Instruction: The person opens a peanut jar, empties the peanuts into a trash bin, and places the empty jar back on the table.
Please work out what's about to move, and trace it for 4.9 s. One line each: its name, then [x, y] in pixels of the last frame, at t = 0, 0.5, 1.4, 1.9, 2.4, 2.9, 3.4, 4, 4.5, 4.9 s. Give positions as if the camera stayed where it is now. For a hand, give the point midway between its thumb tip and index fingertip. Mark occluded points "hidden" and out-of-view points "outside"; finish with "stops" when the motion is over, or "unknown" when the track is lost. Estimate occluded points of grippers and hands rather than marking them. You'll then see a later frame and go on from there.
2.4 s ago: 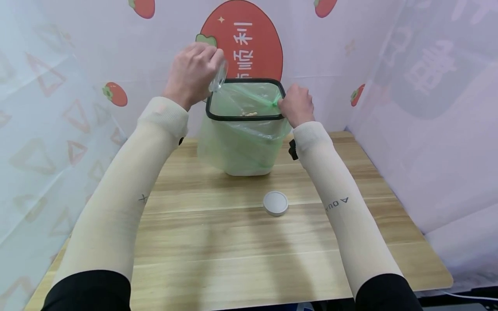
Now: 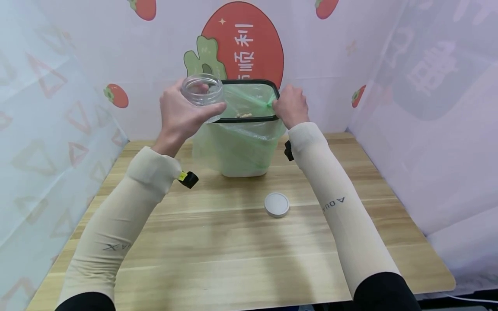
clear plastic jar: [202, 95] [205, 114] [211, 139] [217, 153] [225, 168] [230, 178] [234, 185] [235, 191] [237, 192] [239, 193]
left hand: [212, 93] [214, 111] [220, 138] [224, 152] [231, 168] [234, 178] [238, 185] [237, 191] [239, 193] [240, 194]

